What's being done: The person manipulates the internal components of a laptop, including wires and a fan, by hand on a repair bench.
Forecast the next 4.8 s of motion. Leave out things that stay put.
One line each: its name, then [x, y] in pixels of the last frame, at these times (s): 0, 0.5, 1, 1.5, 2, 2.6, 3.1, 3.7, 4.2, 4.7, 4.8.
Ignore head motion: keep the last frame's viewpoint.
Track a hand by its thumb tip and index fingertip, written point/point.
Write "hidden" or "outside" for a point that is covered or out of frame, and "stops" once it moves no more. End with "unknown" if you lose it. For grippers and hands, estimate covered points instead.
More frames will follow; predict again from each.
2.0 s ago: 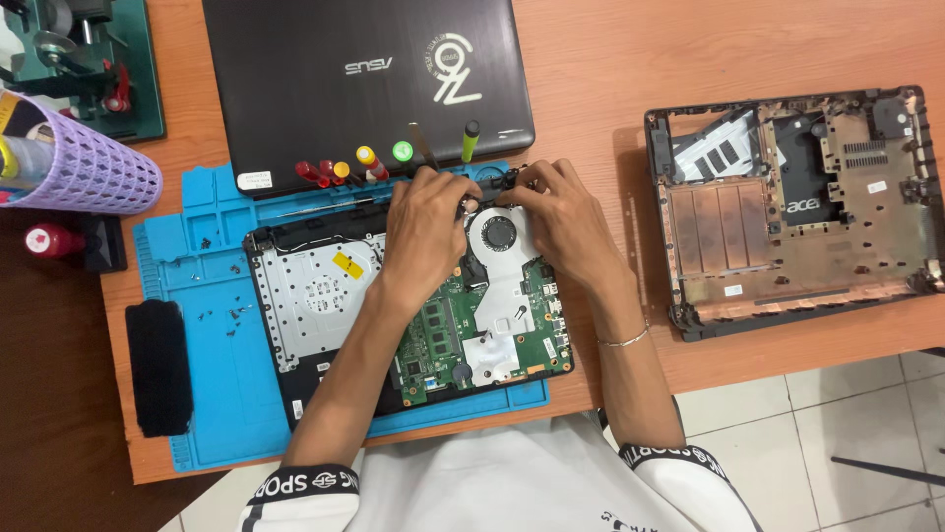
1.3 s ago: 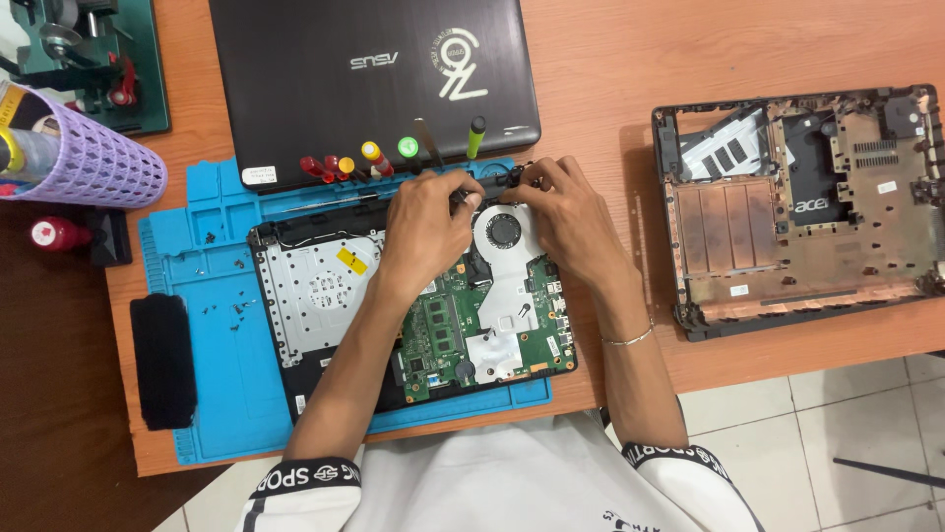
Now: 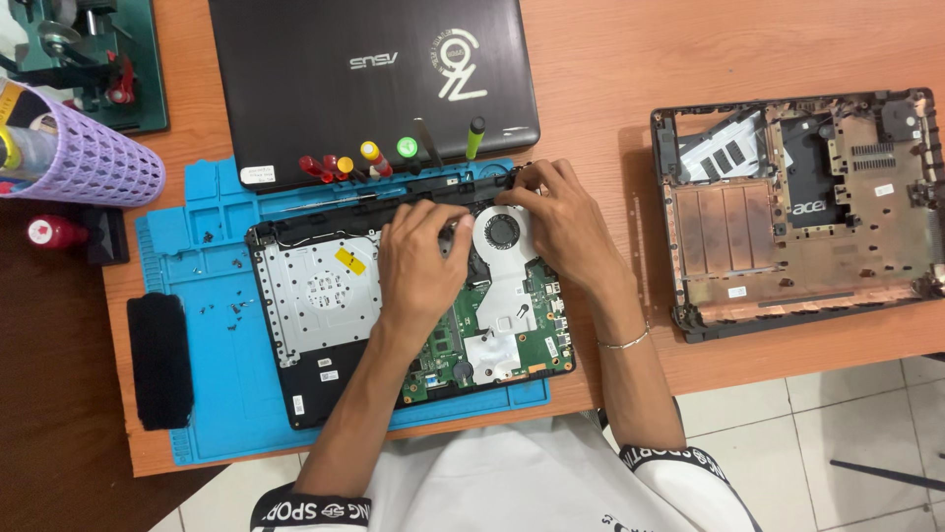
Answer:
left hand: [467, 221]/[463, 217] [466, 218]/[466, 215] [467, 222]/[467, 216] [472, 220]/[470, 216] [475, 215]/[473, 208] [479, 207]/[481, 206] [465, 225]/[473, 215] [458, 218]/[458, 207] [451, 241]/[460, 220] [462, 244]/[463, 231] [463, 244]/[464, 231]
right hand: [533, 216]/[499, 199] [534, 217]/[500, 198] [532, 216]/[500, 199] [537, 216]/[503, 197] [535, 214]/[505, 197] [537, 199]/[515, 188] [521, 216]/[492, 200] [523, 224]/[482, 207] stops

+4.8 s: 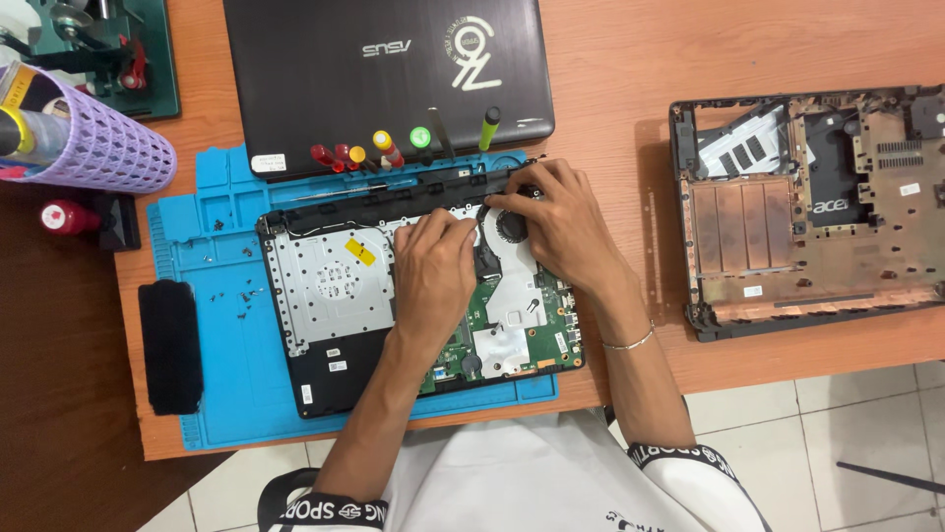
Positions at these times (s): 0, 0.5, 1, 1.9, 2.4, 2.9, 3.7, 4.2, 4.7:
black laptop cable: [483, 214] [484, 211] [487, 208] [491, 202] stops
left hand: [472, 237]/[474, 224] [469, 235]/[471, 218] [460, 213]/[467, 197] [473, 201]/[471, 197] [475, 200]/[477, 195] [478, 199]/[482, 193] stops
right hand: [533, 219]/[492, 202] [532, 204]/[508, 190] [539, 214]/[503, 198] [557, 200]/[538, 178] [560, 199]/[557, 178] [556, 198]/[559, 179] [555, 198]/[557, 180] [556, 195]/[554, 177] [551, 194]/[548, 176]

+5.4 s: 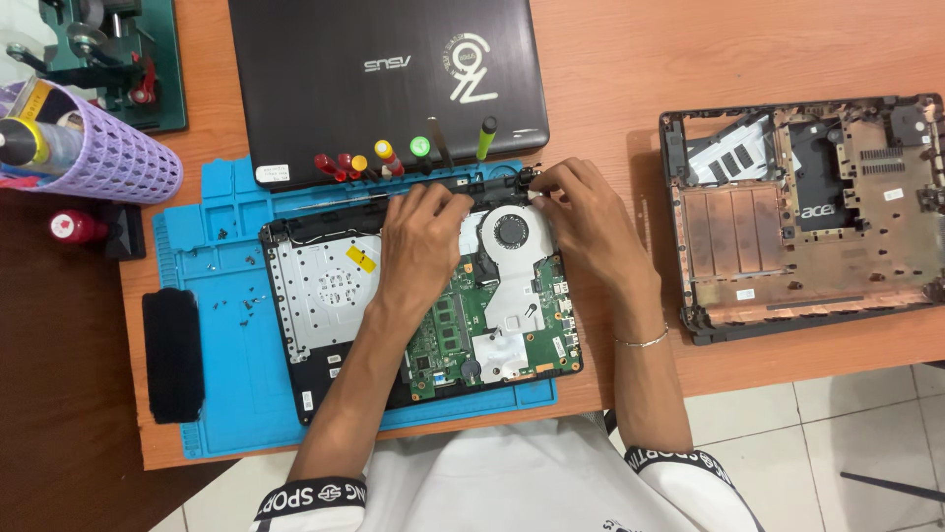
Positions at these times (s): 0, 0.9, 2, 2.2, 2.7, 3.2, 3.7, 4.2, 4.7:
left hand: [457, 214]/[466, 203] [456, 213]/[460, 203] [449, 218]/[464, 210] [446, 221]/[464, 210] [448, 215]/[448, 203] [451, 210]/[447, 206] [427, 219]/[447, 210] [446, 220]/[447, 210] [453, 209]/[451, 202]
right hand: [535, 201]/[539, 186] [502, 215]/[501, 199] [510, 219]/[491, 203] [513, 219]/[489, 203] [514, 222]/[488, 204] [519, 223]/[492, 206] stops

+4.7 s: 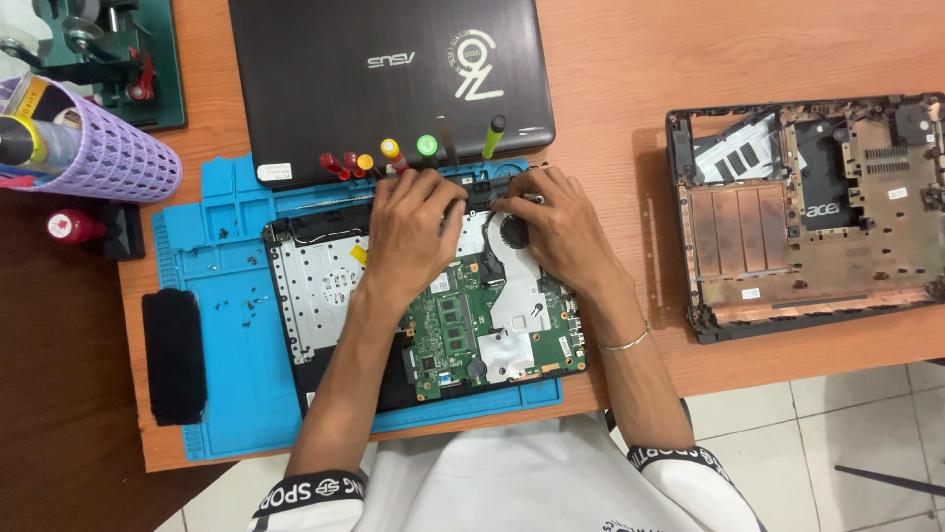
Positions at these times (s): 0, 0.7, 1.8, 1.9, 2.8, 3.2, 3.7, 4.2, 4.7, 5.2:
right hand: [527, 225]/[498, 205] [525, 226]/[496, 199] [528, 226]/[498, 203] [527, 227]/[500, 201] [531, 213]/[506, 188] [536, 214]/[504, 195] [526, 221]/[496, 201] stops

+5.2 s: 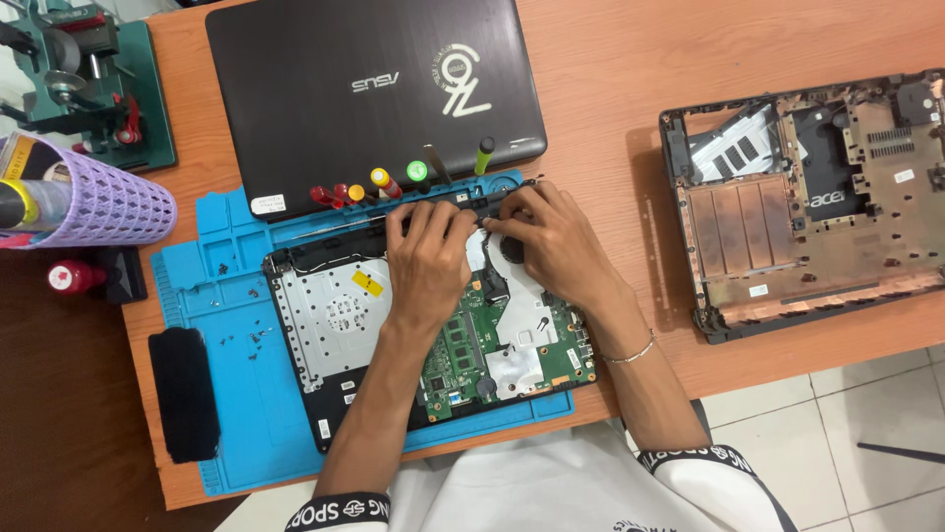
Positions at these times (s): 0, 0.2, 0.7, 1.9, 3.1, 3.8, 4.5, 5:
left hand: [467, 227]/[469, 220] [470, 228]/[470, 221] [461, 230]/[454, 222] [433, 239]/[453, 229] [437, 238]/[453, 228] [460, 248]/[464, 237] [437, 239]/[441, 231] [444, 236]/[446, 230]
right hand: [520, 242]/[489, 224] [519, 242]/[491, 226] [521, 240]/[489, 224] [523, 250]/[493, 227] [513, 248]/[471, 230] [514, 242]/[485, 230] stops

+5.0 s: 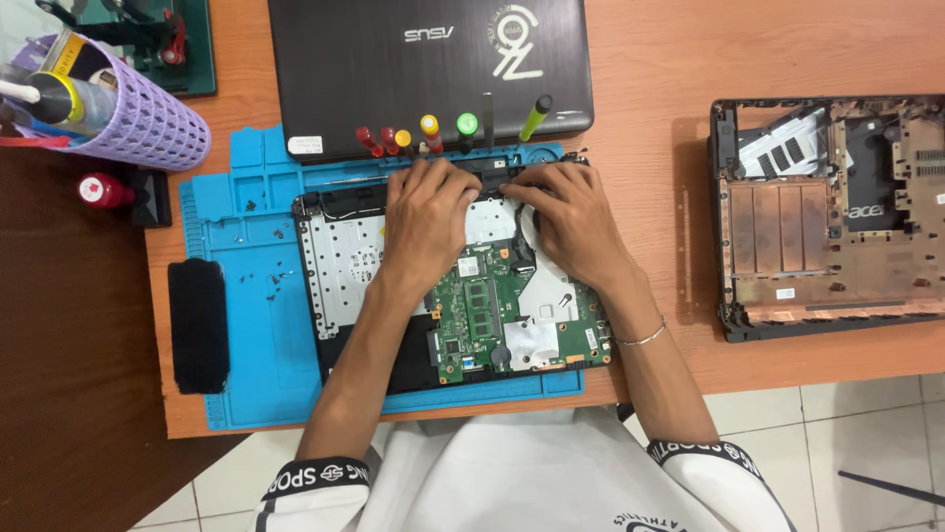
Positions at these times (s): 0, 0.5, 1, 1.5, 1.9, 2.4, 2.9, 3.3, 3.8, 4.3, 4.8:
black laptop cable: [518, 207] [522, 200] [523, 195] [525, 191] stops
left hand: [472, 194]/[474, 188] [484, 188]/[486, 185] [493, 195]/[487, 191] [498, 183]/[488, 184] [499, 184]/[496, 176] [501, 185]/[498, 180] [513, 186]/[508, 176] [510, 187]/[508, 177] [512, 187]/[507, 179] [510, 183]/[507, 173] [508, 185]/[508, 170]
right hand: [544, 212]/[508, 189] [544, 194]/[529, 176] [570, 191]/[565, 168] [567, 188]/[568, 172] [573, 179]/[573, 159] [586, 167]/[581, 153] [581, 174]/[579, 161] [585, 172]/[585, 164] [581, 179]/[582, 167] stops

